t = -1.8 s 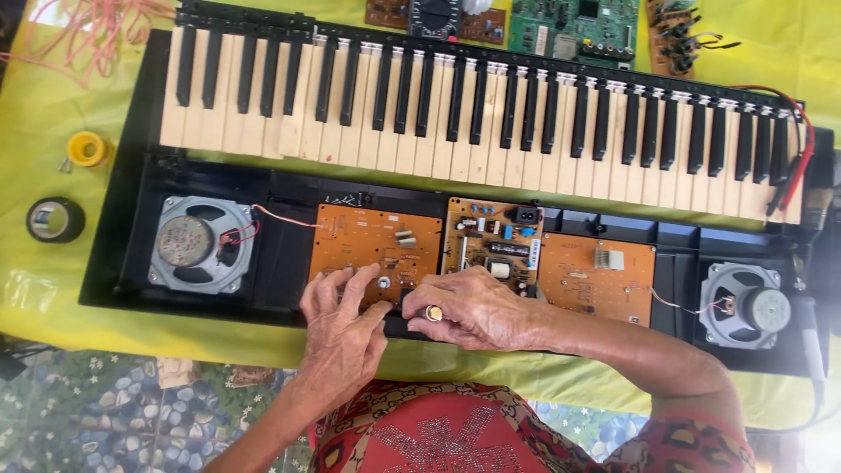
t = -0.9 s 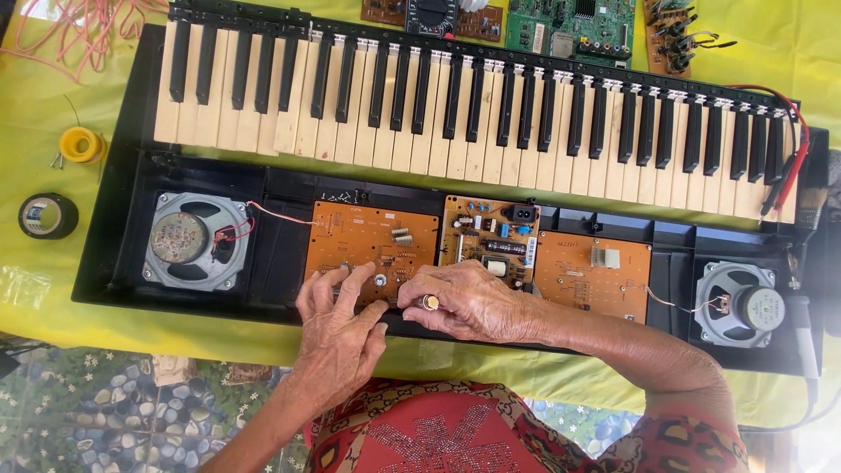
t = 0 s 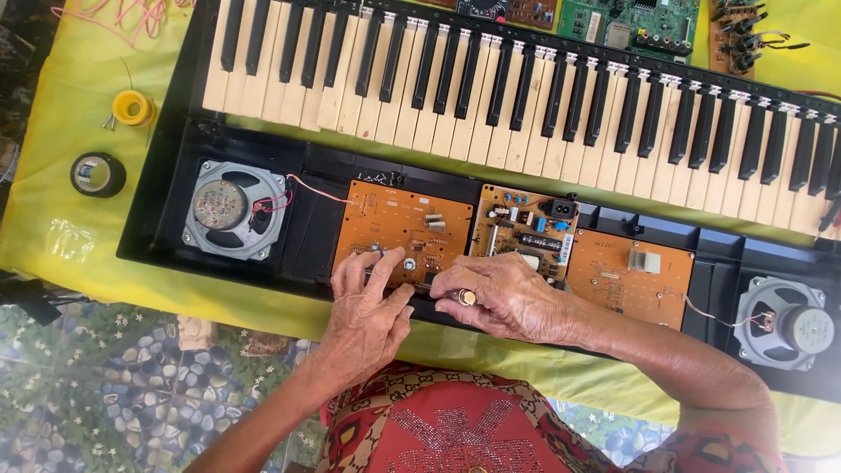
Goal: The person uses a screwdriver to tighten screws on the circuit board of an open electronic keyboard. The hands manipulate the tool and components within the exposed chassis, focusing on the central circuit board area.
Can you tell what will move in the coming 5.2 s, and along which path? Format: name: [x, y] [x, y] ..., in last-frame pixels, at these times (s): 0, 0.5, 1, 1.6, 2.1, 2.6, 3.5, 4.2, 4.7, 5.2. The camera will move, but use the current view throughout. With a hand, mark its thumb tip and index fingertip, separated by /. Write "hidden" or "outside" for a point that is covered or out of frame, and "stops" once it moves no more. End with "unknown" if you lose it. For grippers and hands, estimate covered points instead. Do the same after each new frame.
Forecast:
clear-handled screwdriver with brass cap: [460, 297] [464, 299] [463, 297] [466, 297] [461, 292] [466, 290] [463, 284] [428, 284] [255, 290] [204, 326]
left hand: [405, 304]/[404, 294] [407, 305]/[405, 295] [400, 310]/[404, 291] [395, 308]/[404, 289] [407, 313]/[412, 289] [415, 310]/[410, 290] [390, 307]/[395, 287] [410, 290]/[417, 279] [272, 295]/[283, 285] [239, 323]/[250, 310]
right hand: [440, 303]/[436, 290] [439, 307]/[437, 294] [442, 311]/[435, 296] [442, 308]/[439, 292] [439, 302]/[439, 289] [444, 302]/[439, 290] [442, 298]/[439, 286] [437, 314]/[429, 257] [423, 292]/[416, 287] [413, 294]/[419, 282]

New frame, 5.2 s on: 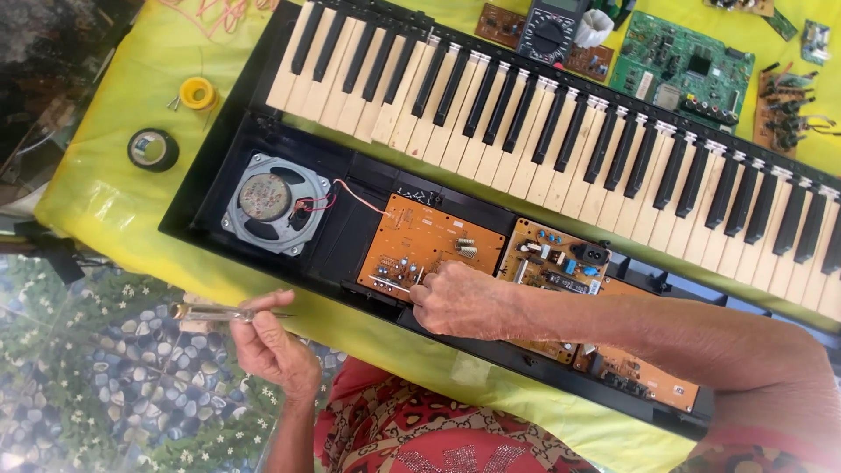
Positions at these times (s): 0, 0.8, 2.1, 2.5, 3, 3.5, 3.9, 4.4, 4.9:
clear-handled screwdriver with brass cap: [226, 313] [306, 286] [339, 251] [337, 250] [343, 248] [345, 245] [352, 245] [465, 297] [462, 304]
left hand: [259, 315]/[272, 304] [321, 288]/[338, 278] [354, 258]/[364, 252] [356, 260]/[368, 253] [357, 260]/[369, 252] [357, 259]/[368, 254] [360, 258]/[370, 254] [442, 302]/[446, 289] [445, 343]/[426, 318]
right hand: [428, 313]/[436, 303] [429, 300]/[441, 305] [463, 306]/[451, 307] [452, 308]/[449, 311] [442, 311]/[452, 311] [461, 311]/[463, 310] [469, 305]/[463, 302] [445, 317]/[431, 279] [442, 323]/[446, 313]

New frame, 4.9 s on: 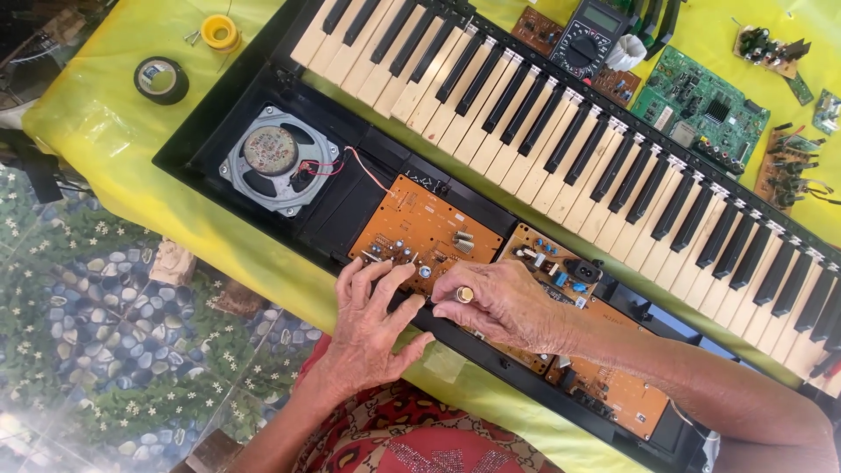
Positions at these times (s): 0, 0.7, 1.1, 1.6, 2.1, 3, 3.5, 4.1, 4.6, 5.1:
clear-handled screwdriver with brass cap: [459, 294] [452, 293] [451, 290] [448, 292] [457, 317] [469, 319] [473, 319] [468, 328] stops
right hand: [436, 310]/[441, 301] [429, 304]/[436, 296] [428, 300]/[433, 295] [427, 302]/[432, 296] [435, 325]/[436, 322] [455, 324]/[450, 320] [460, 321]/[452, 320] [455, 332]/[449, 328] stops

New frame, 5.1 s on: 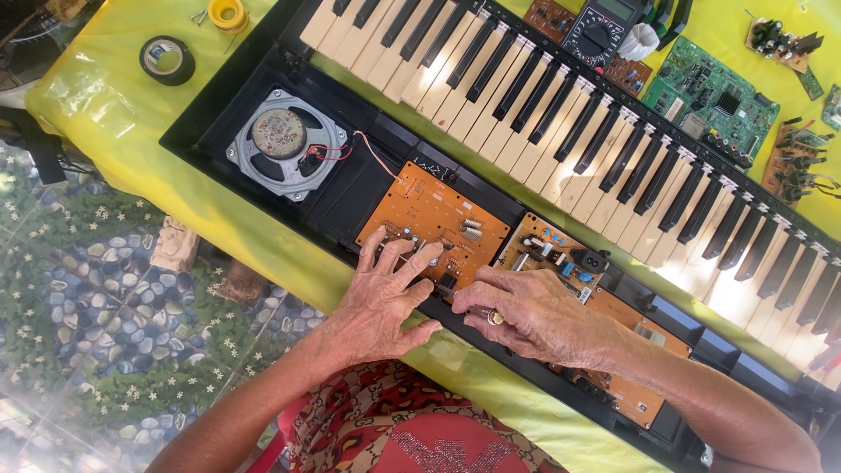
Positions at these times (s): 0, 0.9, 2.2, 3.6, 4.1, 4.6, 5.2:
clear-handled screwdriver with brass cap: [477, 311] [479, 299] [478, 289] [481, 297] [485, 302] [487, 297] [491, 289]
right hand: [466, 310]/[462, 310] [465, 304]/[459, 300] [463, 297]/[457, 292] [462, 306]/[455, 299] [466, 309]/[460, 300] [470, 304]/[459, 293] [478, 290]/[470, 286]

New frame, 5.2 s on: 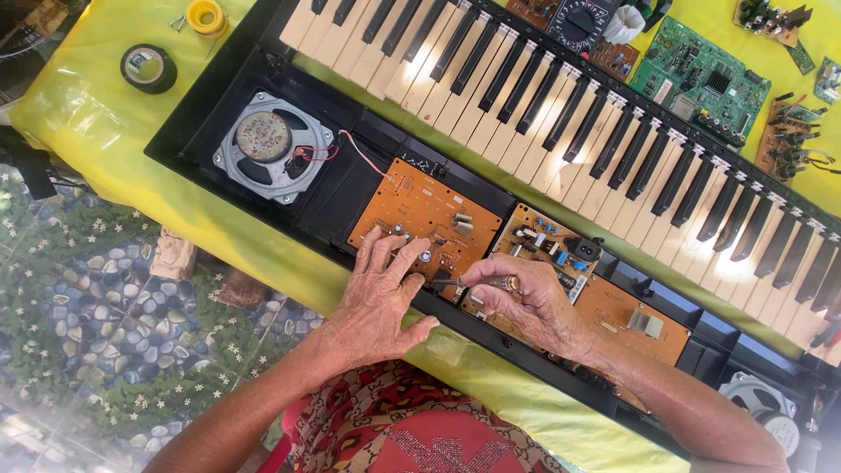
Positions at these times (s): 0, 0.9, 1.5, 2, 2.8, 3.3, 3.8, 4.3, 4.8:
clear-handled screwdriver with brass cap: [484, 281] [492, 287] [464, 279] [465, 275] [473, 287] stops
right hand: [471, 283]/[463, 279] [490, 290]/[482, 288] [446, 288]/[443, 280] [442, 280]/[439, 276] [454, 288]/[447, 283] stops

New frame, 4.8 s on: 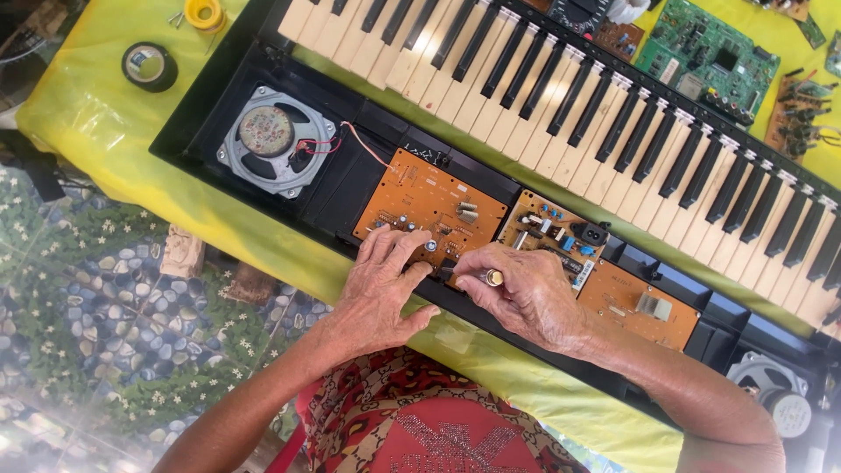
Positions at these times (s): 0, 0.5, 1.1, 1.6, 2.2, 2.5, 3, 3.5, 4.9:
clear-handled screwdriver with brass cap: [480, 275] [484, 274] [481, 275] [483, 283] [478, 268] [484, 259] [487, 261] [492, 260] [497, 263]
right hand: [462, 277]/[456, 271] [464, 278]/[459, 270] [463, 270]/[459, 265] [457, 283]/[457, 274] [454, 274]/[452, 268] [462, 265]/[457, 261] [465, 266]/[463, 260] [470, 263]/[469, 261] [495, 259]/[486, 262]

